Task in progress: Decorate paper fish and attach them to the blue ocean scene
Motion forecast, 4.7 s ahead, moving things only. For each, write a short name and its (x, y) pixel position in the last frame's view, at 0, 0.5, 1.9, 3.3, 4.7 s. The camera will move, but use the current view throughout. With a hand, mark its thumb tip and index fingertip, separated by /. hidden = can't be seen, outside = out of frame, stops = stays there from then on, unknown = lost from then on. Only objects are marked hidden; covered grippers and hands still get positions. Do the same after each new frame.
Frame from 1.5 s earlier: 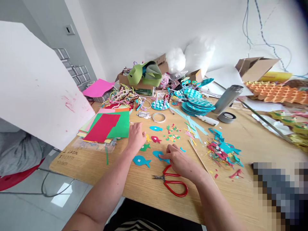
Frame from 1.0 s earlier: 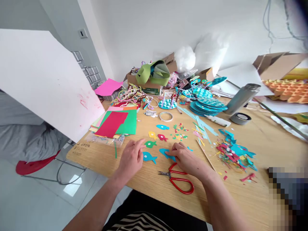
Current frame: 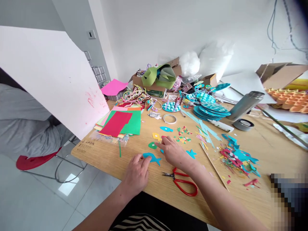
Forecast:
left hand: (144, 169)/(153, 159) (144, 159)/(152, 155) (156, 140)/(165, 133) (158, 141)/(165, 135) (158, 142)/(166, 136)
right hand: (164, 149)/(156, 146) (156, 148)/(154, 151) (173, 143)/(166, 142) (177, 130)/(172, 130) (197, 160)/(190, 161)

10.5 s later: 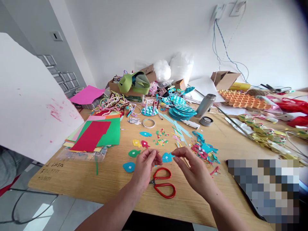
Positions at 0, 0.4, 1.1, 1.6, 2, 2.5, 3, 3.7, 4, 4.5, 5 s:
red-handled scissors: (162, 183) (162, 183) (162, 183) (162, 183) (162, 183) (162, 183) (162, 183) (169, 152) (171, 141) (171, 130) (171, 122)
thin metal needle: (170, 154) (167, 156) (164, 161) (175, 138) (174, 140) (172, 147) (172, 149) (177, 144) (188, 143) (187, 143) (176, 149)
left hand: (158, 150)/(159, 153) (165, 159)/(161, 155) (163, 163)/(165, 157) (166, 159)/(161, 156) (167, 160)/(163, 157) (166, 159)/(163, 154) (167, 160)/(167, 158) (176, 186)/(178, 181) (173, 136)/(176, 137) (177, 125)/(178, 127) (169, 153)/(167, 150)
right hand: (174, 158)/(172, 156) (170, 160)/(168, 157) (168, 164)/(164, 166) (176, 140)/(175, 139) (177, 143)/(174, 143) (176, 148)/(173, 147) (176, 146)/(175, 147) (182, 142)/(181, 143) (196, 138)/(196, 139) (195, 141)/(194, 141) (180, 146)/(178, 146)

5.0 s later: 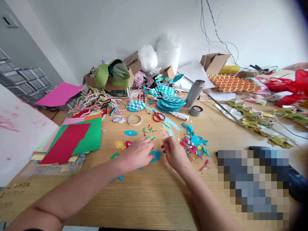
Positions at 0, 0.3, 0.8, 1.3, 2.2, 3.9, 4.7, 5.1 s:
blue paper fish: (155, 155) (155, 155) (155, 155) (155, 155) (155, 156) hidden (141, 143) (143, 147)
thin metal needle: (161, 147) (159, 149) (158, 149) (158, 148) (154, 150) hidden (150, 138) (146, 143)
left hand: (153, 153)/(152, 150) (152, 169)/(151, 169) (153, 171)/(150, 171) stops
right hand: (165, 143)/(164, 144) (162, 146)/(160, 147) (160, 145)/(159, 147) (160, 147)/(159, 148) (156, 146)/(158, 149) (156, 144)/(158, 145) (152, 139)/(153, 140) (146, 144)/(147, 146)

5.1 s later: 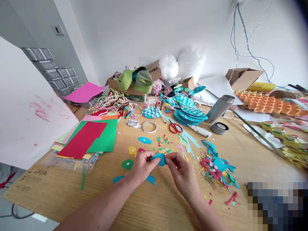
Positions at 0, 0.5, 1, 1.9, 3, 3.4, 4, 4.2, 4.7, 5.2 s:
left hand: (161, 159)/(158, 164) (161, 156)/(162, 160) (157, 153)/(158, 157) (161, 157)/(159, 157) (162, 158)/(161, 158) stops

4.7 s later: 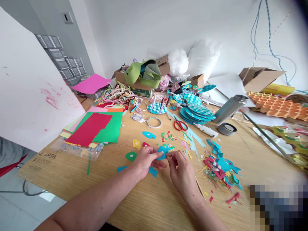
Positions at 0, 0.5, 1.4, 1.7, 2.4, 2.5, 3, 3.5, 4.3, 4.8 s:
blue paper fish: (163, 151) (163, 151) (163, 150) (163, 150) (167, 158) (170, 167) (171, 183) stops
thin metal needle: (166, 154) (166, 154) (165, 154) (165, 154) (176, 149) (179, 148) (168, 152) (170, 151) (201, 146) (217, 150)
left hand: (166, 153)/(164, 154) (166, 154)/(164, 153) (164, 154)/(165, 154) (163, 154)/(165, 154) (165, 160)/(164, 155) (168, 167)/(167, 164) (166, 152)/(164, 151) (163, 150)/(159, 153) (150, 138)/(150, 137) (145, 148)/(147, 143)
right hand: (170, 157)/(166, 158) (170, 157)/(166, 158) (169, 157)/(166, 158) (169, 157)/(165, 159) (178, 152)/(176, 153) (181, 150)/(180, 151) (171, 154)/(169, 156) (173, 153)/(171, 152) (204, 149)/(200, 150) (220, 149)/(222, 156)

